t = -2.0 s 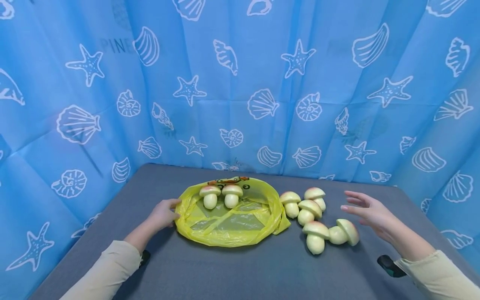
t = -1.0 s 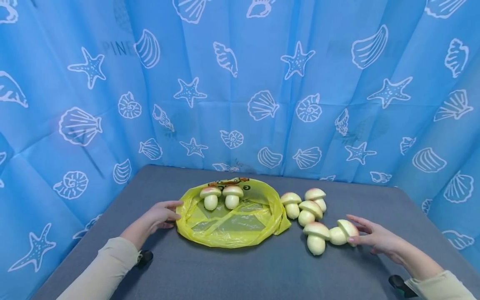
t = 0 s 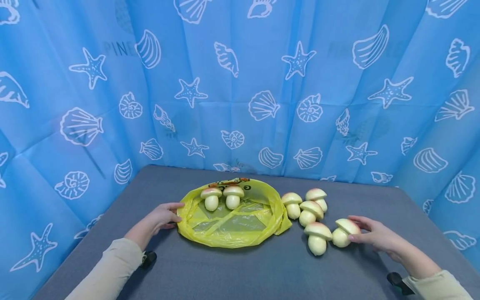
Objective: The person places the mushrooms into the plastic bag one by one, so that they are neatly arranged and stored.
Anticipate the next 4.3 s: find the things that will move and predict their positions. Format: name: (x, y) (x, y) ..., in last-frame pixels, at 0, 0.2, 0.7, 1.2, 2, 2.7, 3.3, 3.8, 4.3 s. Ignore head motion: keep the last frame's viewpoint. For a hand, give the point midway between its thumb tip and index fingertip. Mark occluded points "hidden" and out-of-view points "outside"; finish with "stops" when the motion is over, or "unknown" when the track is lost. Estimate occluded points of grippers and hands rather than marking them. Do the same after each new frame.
pale toy mushroom: (345, 232) (345, 228) (343, 216) (339, 204) (327, 191) (313, 188) (297, 188) (287, 187) (278, 187)
right hand: (351, 225) (352, 221) (354, 210) (347, 197) (337, 185) (321, 182) (304, 180) (291, 182) (282, 185)

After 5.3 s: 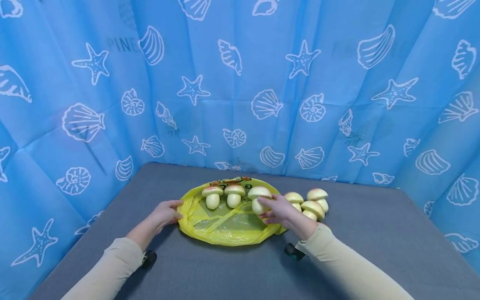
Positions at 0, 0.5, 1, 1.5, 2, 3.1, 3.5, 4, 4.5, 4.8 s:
right hand: (266, 198) (264, 200) (265, 198) (267, 198) (269, 200) (313, 193) (324, 202) (325, 214) (324, 223) (323, 226)

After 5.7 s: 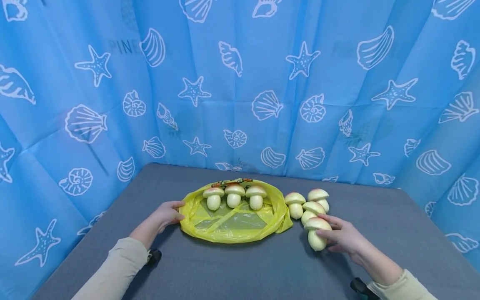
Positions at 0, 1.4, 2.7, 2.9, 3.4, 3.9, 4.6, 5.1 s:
pale toy mushroom: (317, 233) (297, 218) (271, 206) (268, 206) (256, 203) (242, 205) (224, 210) (214, 210)
right hand: (322, 222) (304, 209) (278, 199) (276, 199) (265, 196) (251, 197) (232, 202) (223, 202)

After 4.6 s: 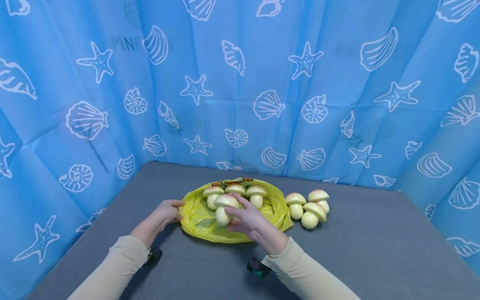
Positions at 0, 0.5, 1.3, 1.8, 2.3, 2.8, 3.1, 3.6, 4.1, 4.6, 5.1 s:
pale toy mushroom: (224, 209) (215, 209) (202, 213) stops
right hand: (233, 201) (224, 201) (209, 204) (209, 208) (208, 211) (211, 214) (217, 212) (239, 205) (261, 201) (285, 194) (300, 188)

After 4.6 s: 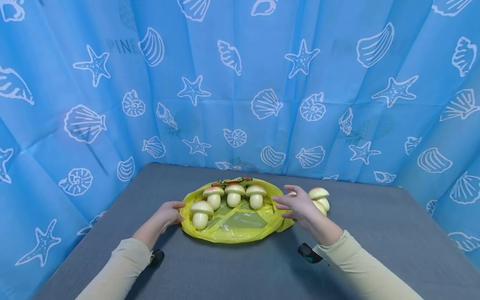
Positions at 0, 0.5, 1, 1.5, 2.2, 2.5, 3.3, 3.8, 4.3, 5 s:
pale toy mushroom: (320, 197) (320, 197) (320, 197) (320, 197) (320, 197) (319, 198) (324, 199) (330, 197) (327, 196) (320, 190)
right hand: (284, 192) (299, 187) (313, 181) (325, 179) (326, 185) (325, 186) (327, 190) (338, 187) (337, 187) (333, 180)

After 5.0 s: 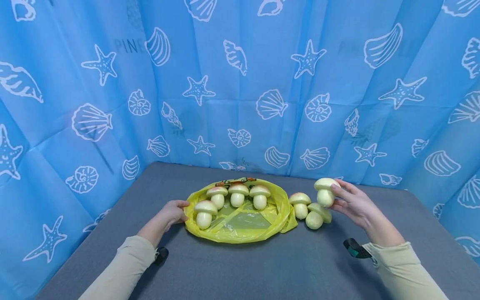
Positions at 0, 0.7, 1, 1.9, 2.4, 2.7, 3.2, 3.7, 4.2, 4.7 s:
pale toy mushroom: (326, 192) (316, 191) (310, 193) (290, 196) (272, 205) (268, 206) (261, 208) (252, 210) (240, 215) (232, 215)
pale toy mushroom: (317, 217) (317, 217) (317, 217) (317, 217) (324, 216) (330, 223) (325, 222) stops
right hand: (338, 182) (324, 184) (318, 185) (298, 189) (280, 197) (276, 199) (269, 200) (259, 204) (247, 208) (237, 208)

